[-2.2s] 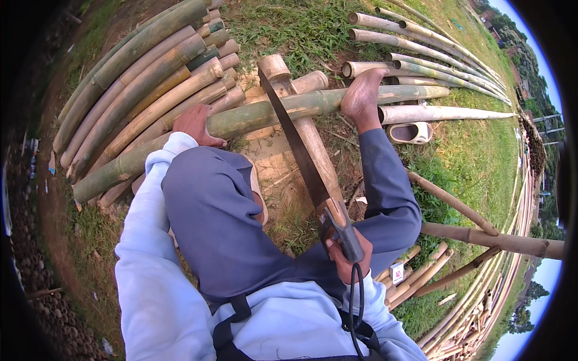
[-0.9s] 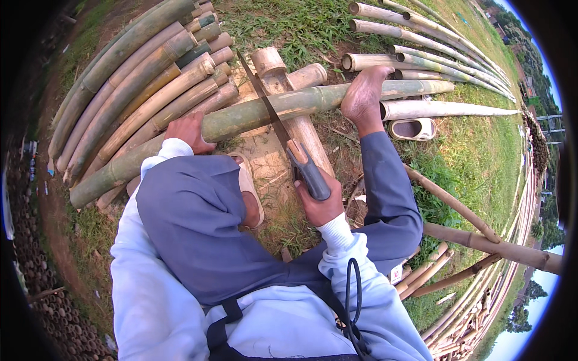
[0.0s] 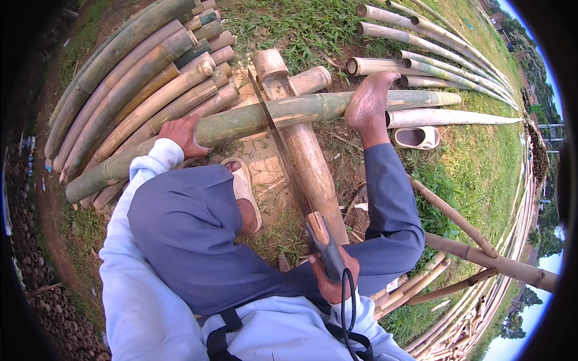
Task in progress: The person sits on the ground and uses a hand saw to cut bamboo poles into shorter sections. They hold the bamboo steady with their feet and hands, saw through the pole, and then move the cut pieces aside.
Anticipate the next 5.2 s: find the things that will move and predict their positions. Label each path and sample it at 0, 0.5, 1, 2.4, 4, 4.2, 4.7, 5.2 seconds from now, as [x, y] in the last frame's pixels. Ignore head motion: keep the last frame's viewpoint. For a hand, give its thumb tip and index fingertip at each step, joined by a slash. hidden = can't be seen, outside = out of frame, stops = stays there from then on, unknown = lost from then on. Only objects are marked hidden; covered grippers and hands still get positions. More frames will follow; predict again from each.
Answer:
hand saw: [300, 194] [280, 138] [303, 215] [297, 188] [279, 121] [275, 114] [282, 138] [277, 118]
long green bamboo pole: [332, 106] [338, 106] [334, 105] [382, 99] [344, 109] [340, 106] [341, 107] [348, 107]
left hand: [204, 152]/[194, 120] [209, 150]/[197, 123] [206, 150]/[195, 121] [203, 149]/[193, 122] [218, 153]/[206, 128] [216, 150]/[206, 126] [220, 162]/[205, 132] [217, 159]/[205, 129]
right hand: [309, 256]/[316, 244] [293, 194]/[297, 187] [316, 278]/[321, 270] [304, 233]/[306, 226] [288, 164]/[290, 156] [289, 167]/[292, 158] [295, 193]/[300, 182] [287, 171]/[293, 166]

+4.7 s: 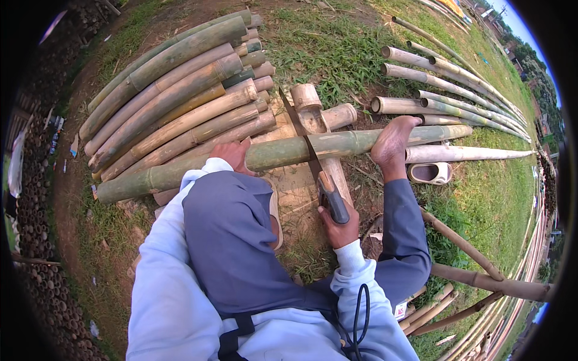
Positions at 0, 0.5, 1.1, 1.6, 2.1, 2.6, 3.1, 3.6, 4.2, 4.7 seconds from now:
hand saw: [314, 162] [311, 144] [317, 169] [329, 214] [329, 233] [332, 227] [321, 193] [311, 164] [314, 180] [316, 178]
right hand: [321, 212]/[326, 203] [315, 192]/[321, 188] [329, 217]/[332, 208] [335, 259]/[339, 247] [333, 275]/[337, 266] [336, 274]/[339, 264] [326, 245]/[330, 239] [318, 219]/[321, 215] [317, 241]/[320, 230] [320, 235]/[324, 231]

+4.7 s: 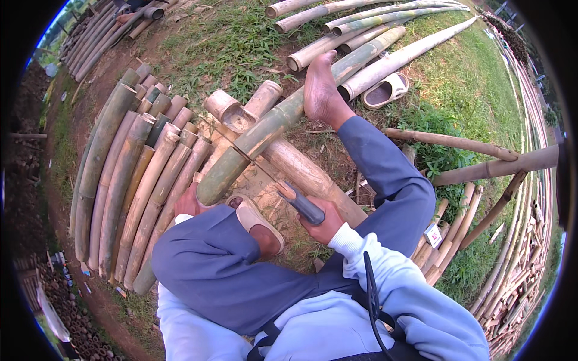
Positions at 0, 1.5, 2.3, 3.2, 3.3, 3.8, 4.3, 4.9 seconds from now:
hand saw: [266, 172] [268, 177] [306, 127] [313, 86] [312, 86] [317, 79] [416, 83] [526, 151]
short green bamboo section: hidden [193, 222] [179, 239] [95, 145] [94, 145] [95, 91] stops
right hand: [302, 219]/[304, 214] [295, 213]/[296, 206] [347, 193]/[346, 183] [351, 167]/[357, 170] [350, 166]/[357, 168] [357, 169]/[363, 166] [431, 178]/[432, 178] [505, 232]/[505, 221]

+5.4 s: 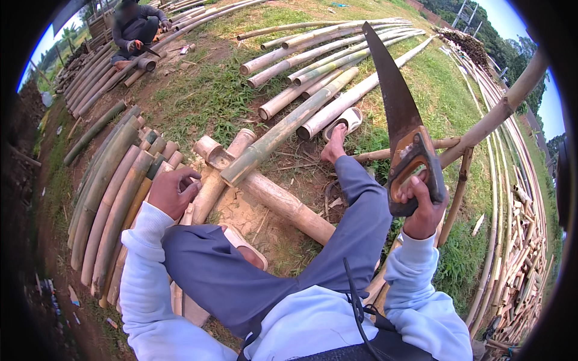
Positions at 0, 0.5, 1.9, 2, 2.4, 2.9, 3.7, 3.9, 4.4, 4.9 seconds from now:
hand saw: [404, 122] [400, 123] [322, 117] [305, 117] [299, 123] [347, 111] [372, 139] [354, 134] [330, 136] [330, 136]
long green bamboo pole: [287, 125] [301, 109] [233, 170] [231, 171] [216, 187] [240, 180] [238, 184] [226, 191] [202, 227] [204, 240]
thin split bamboo measuring stick: [177, 289] [177, 289] [177, 289] [177, 289] [177, 289] [177, 289] [177, 289] [177, 289] [152, 271] [170, 293]
left hand: [196, 189]/[193, 177] [258, 159]/[244, 145] [169, 261]/[154, 242] [171, 262]/[154, 241] [175, 269]/[159, 243] [173, 274]/[168, 265] [170, 270]/[165, 261] [184, 276]/[168, 258] [203, 276]/[180, 257] [212, 275]/[187, 258]
right hand: [416, 176]/[415, 177] [413, 184]/[412, 185] [326, 158]/[332, 147] [311, 158]/[317, 145] [296, 164]/[304, 152] [336, 144]/[343, 133] [367, 166]/[365, 164] [352, 152]/[348, 148] [192, 209]/[187, 205] [202, 230]/[194, 229]

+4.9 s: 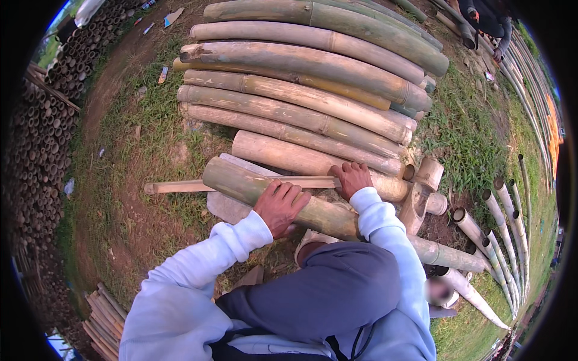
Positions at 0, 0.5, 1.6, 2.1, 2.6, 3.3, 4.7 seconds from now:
hand saw: [441, 312] [441, 312] [441, 312] [441, 312] [441, 312] [441, 312] [423, 302]
long green bamboo pole: [339, 222] [342, 226] [358, 221] [358, 225] [354, 224] [378, 223] hidden
thin split bamboo measuring stick: [248, 184] [278, 133] [321, 182] [317, 190] [314, 191] [293, 168] hidden
left hand: [291, 226]/[306, 194] [289, 226]/[306, 198] [303, 212]/[321, 188] [306, 213]/[333, 192] [309, 217]/[324, 193] [302, 195]/[331, 163] unknown
right hand: [337, 186]/[336, 175] [369, 199]/[379, 188] [407, 253]/[420, 242] [397, 258]/[413, 243] [397, 264]/[409, 240] [354, 208]/[356, 189] [391, 295]/[400, 290]

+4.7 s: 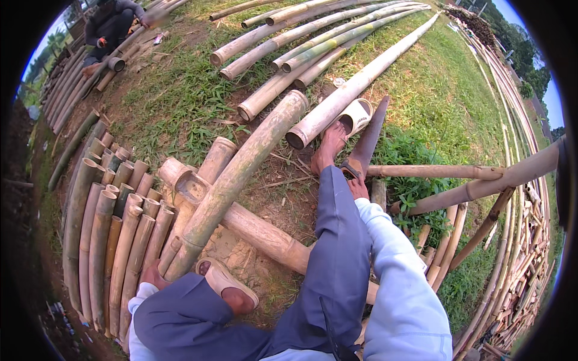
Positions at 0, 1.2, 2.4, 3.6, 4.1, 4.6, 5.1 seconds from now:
hand saw: [364, 149] [384, 238] [213, 283] [192, 267] [185, 257] [183, 264] [179, 255]
long green bamboo pole: hidden hidden [216, 223] [212, 226] [213, 226] [203, 250] [196, 241]
thin split bamboo measuring stick: hidden hidden [160, 286] [161, 289] [162, 290] [166, 302] [149, 284]
right hand: [349, 189]/[346, 177] [446, 267]/[448, 246] [268, 319]/[269, 312] [245, 304]/[243, 294] [230, 288]/[229, 278] [238, 289]/[236, 282] [233, 280]/[234, 273]

